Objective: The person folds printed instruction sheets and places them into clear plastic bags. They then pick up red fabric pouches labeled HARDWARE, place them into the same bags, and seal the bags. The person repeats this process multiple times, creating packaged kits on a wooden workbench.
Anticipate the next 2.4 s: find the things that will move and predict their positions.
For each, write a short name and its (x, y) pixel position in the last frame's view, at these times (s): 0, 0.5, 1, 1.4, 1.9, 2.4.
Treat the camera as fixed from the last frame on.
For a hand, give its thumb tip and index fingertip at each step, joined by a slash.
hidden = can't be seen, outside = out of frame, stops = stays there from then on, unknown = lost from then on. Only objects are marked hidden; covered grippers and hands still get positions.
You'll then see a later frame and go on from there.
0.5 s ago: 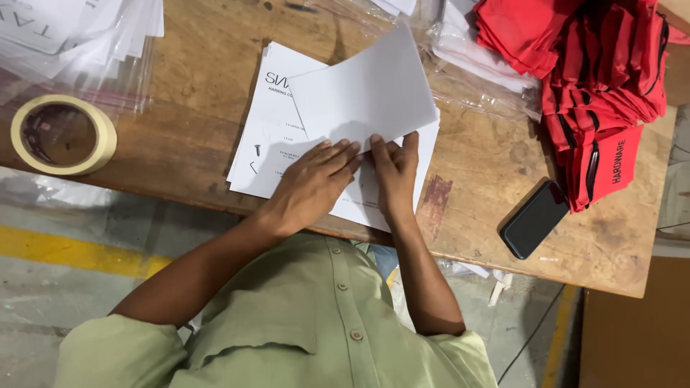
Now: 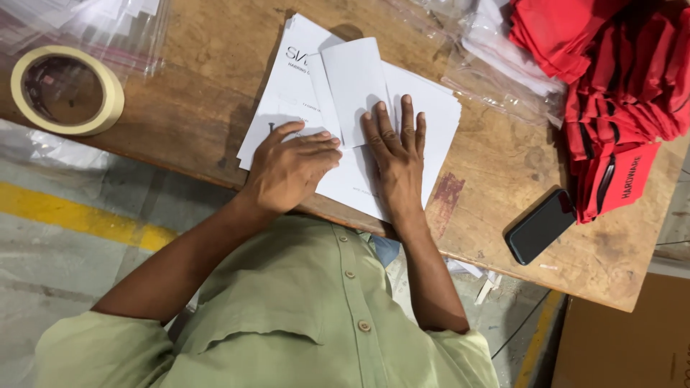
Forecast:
left hand: (330, 165)/(336, 157) (333, 158)/(332, 150) (335, 154)/(335, 145) (325, 160)/(345, 150) (351, 159)/(363, 141) (361, 166)/(386, 135)
right hand: (386, 146)/(370, 112) (368, 149)/(352, 118) (364, 150)/(349, 119) (362, 150)/(350, 120) (408, 177)/(409, 142) (383, 190)/(389, 151)

